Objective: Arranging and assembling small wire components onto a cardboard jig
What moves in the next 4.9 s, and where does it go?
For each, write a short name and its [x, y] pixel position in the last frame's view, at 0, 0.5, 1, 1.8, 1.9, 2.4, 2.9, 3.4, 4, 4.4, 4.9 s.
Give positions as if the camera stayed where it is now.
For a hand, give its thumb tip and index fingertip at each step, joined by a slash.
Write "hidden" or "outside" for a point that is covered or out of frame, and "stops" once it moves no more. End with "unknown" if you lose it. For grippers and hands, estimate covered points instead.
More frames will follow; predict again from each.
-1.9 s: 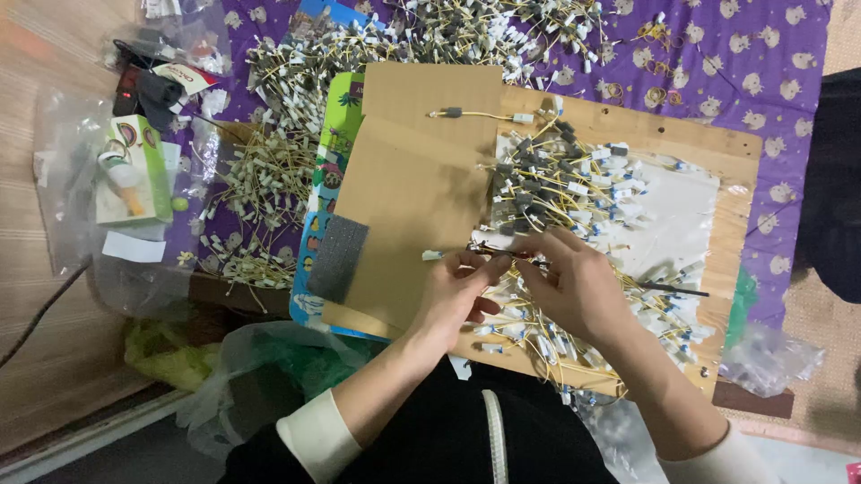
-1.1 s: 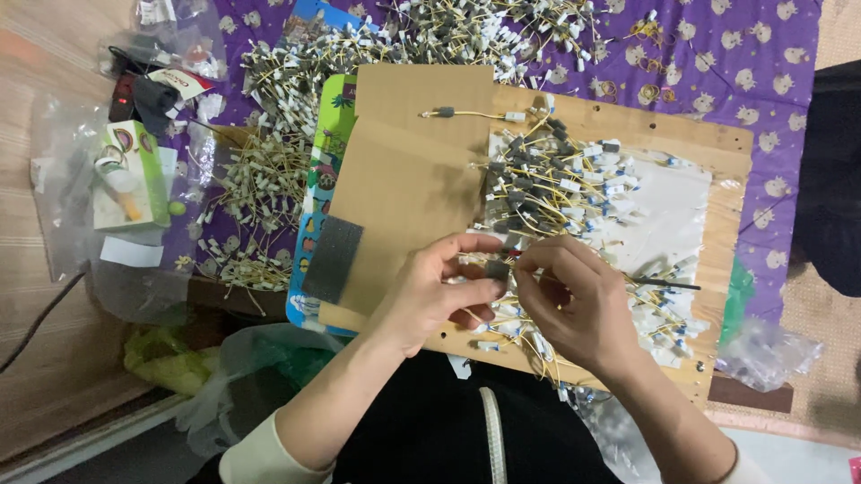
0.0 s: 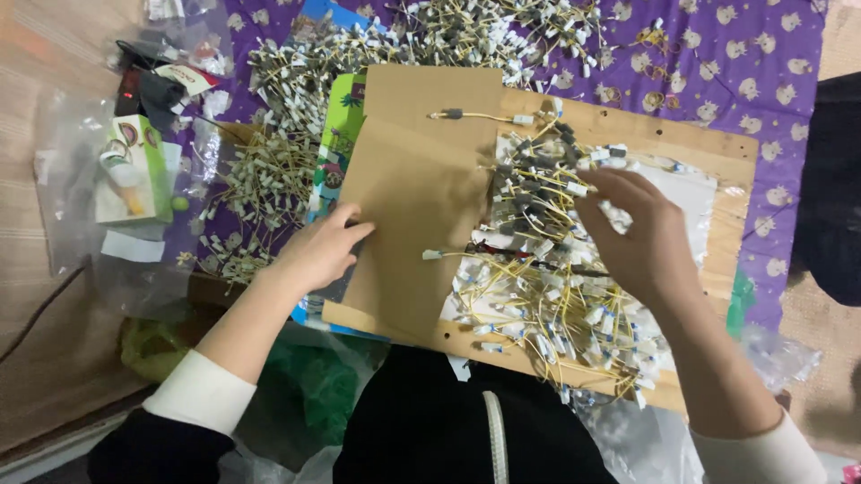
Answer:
yellow wire with white connectors: hidden hidden [516, 273] [516, 254] [518, 254] [514, 254] [523, 257] [514, 270] [508, 274] [509, 284] hidden
small gray foam strip: hidden [345, 235] [373, 224] [496, 268] [497, 266] [497, 261] [503, 256] [499, 269] [492, 276] [496, 284] hidden
left hand: [349, 260]/[370, 229] [351, 265]/[333, 252] [366, 239]/[354, 230] [492, 279]/[487, 274] [495, 275]/[489, 271] [506, 254]/[492, 261] [465, 227]/[506, 250] [476, 262]/[489, 219] [486, 268]/[492, 211] [503, 301]/[514, 230] [341, 229]/[359, 209]
right hand: [582, 202]/[578, 175] [504, 281]/[502, 282] [518, 284]/[508, 268] [512, 261]/[509, 247] [515, 260]/[511, 245] [515, 261]/[509, 247] [517, 273]/[516, 270] [519, 267]/[514, 269] [505, 285]/[502, 287] [513, 291]/[513, 296] [543, 218]/[550, 208]

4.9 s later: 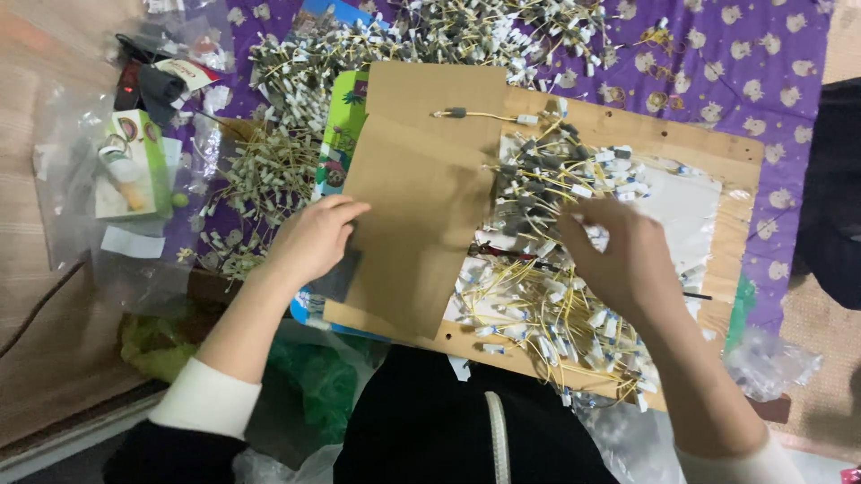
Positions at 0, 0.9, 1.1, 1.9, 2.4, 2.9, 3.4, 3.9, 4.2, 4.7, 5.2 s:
yellow wire with white connectors: hidden [507, 264] [508, 253] [524, 256] [525, 256] [534, 259] [530, 267] [530, 273] [519, 285] hidden hidden
small gray foam strip: hidden [333, 234] [370, 216] [502, 265] [507, 265] [517, 242] [512, 265] [516, 270] [507, 285] hidden hidden
yellow wire with white connectors: hidden hidden [455, 274] [455, 274] [455, 274] [455, 274] [455, 274] [455, 274] [455, 274] [455, 274] [450, 297]
left hand: [348, 227]/[366, 207] [344, 247]/[333, 229] [364, 228]/[354, 221] [498, 281]/[489, 274] [508, 259]/[501, 268] [484, 232]/[515, 256] [512, 277]/[503, 231] [516, 298]/[493, 207] [519, 295]/[516, 241] [336, 257]/[348, 220] [338, 243]/[336, 233]
right hand: [554, 221]/[561, 210] [506, 283]/[501, 281] [516, 258]/[511, 257] [522, 263]/[522, 251] [521, 264]/[520, 247] [533, 263]/[535, 266] [541, 271]/[537, 270] [539, 284]/[532, 286] [522, 284]/[518, 299] [510, 258]/[508, 242] [462, 305]/[460, 299]

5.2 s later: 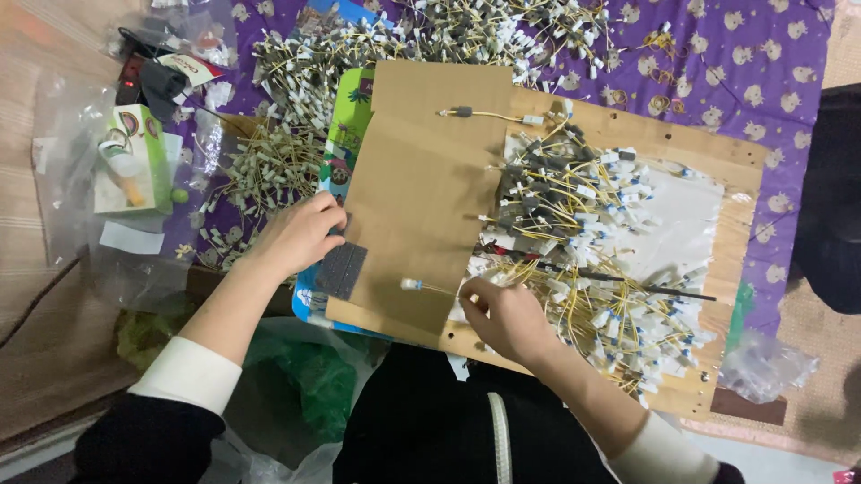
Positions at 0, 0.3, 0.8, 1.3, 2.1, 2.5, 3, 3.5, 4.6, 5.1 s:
yellow wire with white connectors: [457, 294] [487, 332] [522, 249] [529, 255] [536, 253] [536, 249] [549, 243] [548, 270] [570, 207] hidden
small gray foam strip: hidden hidden [333, 234] [486, 272] [513, 268] [511, 263] [523, 239] [516, 264] hidden hidden
left hand: [342, 240]/[340, 231] [339, 242]/[355, 212] [340, 245]/[330, 229] [482, 282]/[475, 260] [510, 269]/[503, 274] [515, 258]/[504, 266] [485, 226]/[521, 258] [515, 279]/[514, 234] [350, 273]/[368, 243] [352, 277]/[342, 261]
right hand: [465, 304]/[464, 298] [485, 333]/[483, 329] [518, 256]/[511, 245] [524, 269]/[526, 239] [529, 268]/[532, 248] [529, 266]/[531, 246] [537, 259]/[542, 257] [544, 277]/[539, 276] [573, 215]/[566, 197] [494, 279]/[493, 273]

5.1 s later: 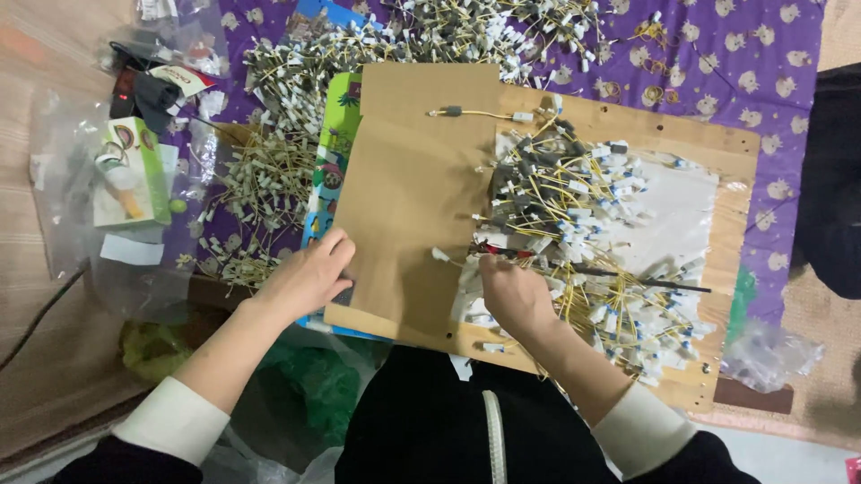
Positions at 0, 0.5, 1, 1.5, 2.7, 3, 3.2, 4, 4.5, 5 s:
yellow wire with white connectors: [480, 268] [543, 297] [506, 247] [525, 255] [531, 253] [528, 254] [524, 258] [532, 266] [528, 275] [516, 285]
small gray foam strip: hidden [370, 230] [423, 247] [503, 266] [510, 248] [512, 256] [507, 267] [515, 263] [511, 277] [506, 285]
left hand: [348, 284]/[337, 268] [369, 241]/[353, 201] [419, 253]/[420, 237] [496, 274]/[492, 269] [472, 203]/[519, 237] [508, 267]/[500, 227] [490, 247]/[508, 239] [519, 280]/[498, 213] [498, 285]/[500, 199] [500, 295]/[532, 243]
right hand: [491, 280]/[490, 274] [537, 295]/[566, 244] [515, 255]/[499, 247] [528, 265]/[519, 215] [535, 260]/[525, 254] [536, 258]/[532, 255] [530, 265]/[524, 259] [543, 264]/[539, 264] [542, 277]/[539, 287] [528, 292]/[522, 291]

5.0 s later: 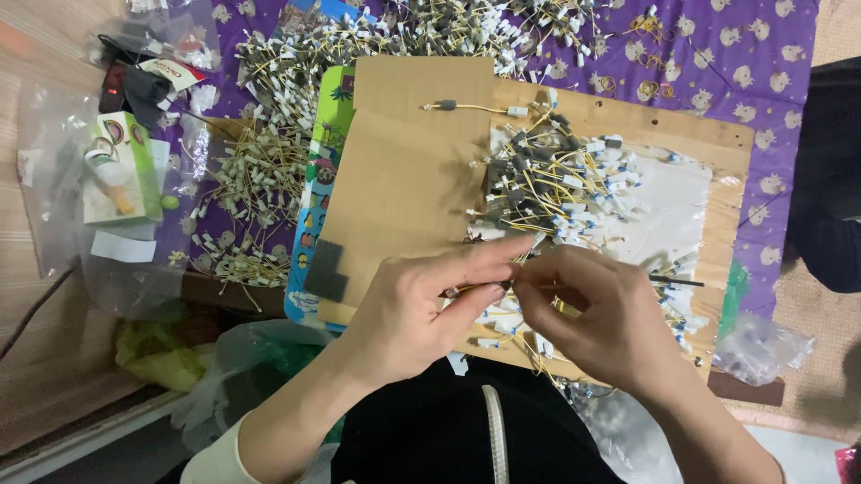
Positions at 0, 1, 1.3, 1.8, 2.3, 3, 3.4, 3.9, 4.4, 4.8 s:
yellow wire with white connectors: hidden [492, 281] [526, 266] [500, 242] [517, 250] [517, 249] [515, 247] [522, 246] [520, 267] [526, 264]
small gray foam strip: hidden hidden hidden [385, 242] [498, 272] [500, 256] [497, 256] [501, 244] [507, 267] [511, 256]
left hand: [495, 294]/[528, 241] [330, 281]/[329, 267] [332, 280]/[322, 267] [385, 261]/[380, 228] [542, 315]/[506, 289] [501, 266]/[494, 282] [499, 256]/[488, 285] [475, 226]/[505, 253] [512, 286]/[510, 235] [477, 240]/[495, 209]
right hand: [524, 291]/[518, 290] [500, 295]/[488, 291] [534, 286]/[559, 217] [507, 253]/[499, 246] [516, 268]/[520, 221] [519, 260]/[509, 242] [519, 260]/[509, 242] [524, 260]/[519, 255] [530, 276]/[524, 273] [531, 276]/[525, 273]

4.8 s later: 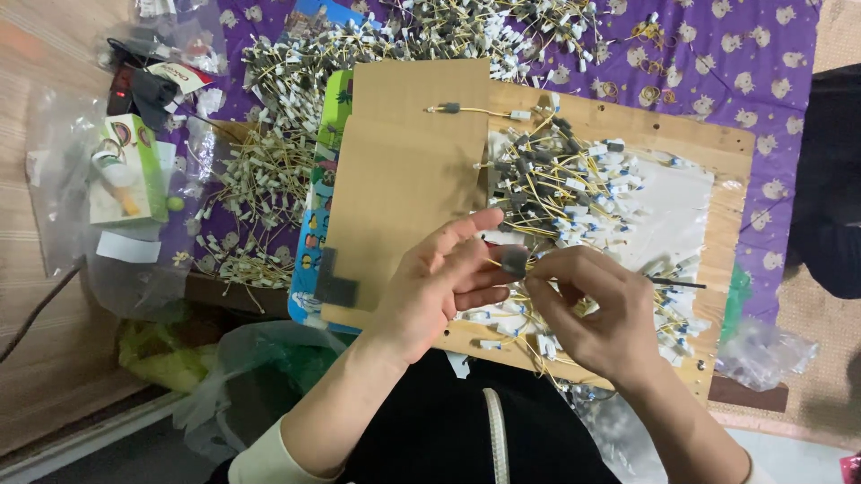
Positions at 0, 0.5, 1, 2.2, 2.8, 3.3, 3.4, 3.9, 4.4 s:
yellow wire with white connectors: [527, 268] [514, 289] hidden hidden hidden hidden hidden hidden hidden
small gray foam strip: [513, 259] [502, 285] hidden hidden hidden hidden hidden hidden hidden
small gray foam strip: hidden hidden [320, 259] hidden [322, 284] [475, 266] [489, 266] [498, 263] [502, 257]
left hand: [479, 244]/[497, 214] [522, 294]/[509, 253] [317, 269]/[325, 235] [331, 289]/[323, 286] [333, 303]/[318, 283] [462, 278]/[458, 265] [477, 280]/[473, 273] [491, 275]/[484, 273] [497, 257]/[490, 269]
right hand: [532, 280]/[527, 277] [523, 295]/[505, 311] [532, 236]/[524, 230] [522, 270]/[518, 261] [510, 258]/[507, 254] [511, 260]/[512, 249] [513, 260]/[514, 249] [517, 260]/[516, 250] [527, 260]/[519, 250]

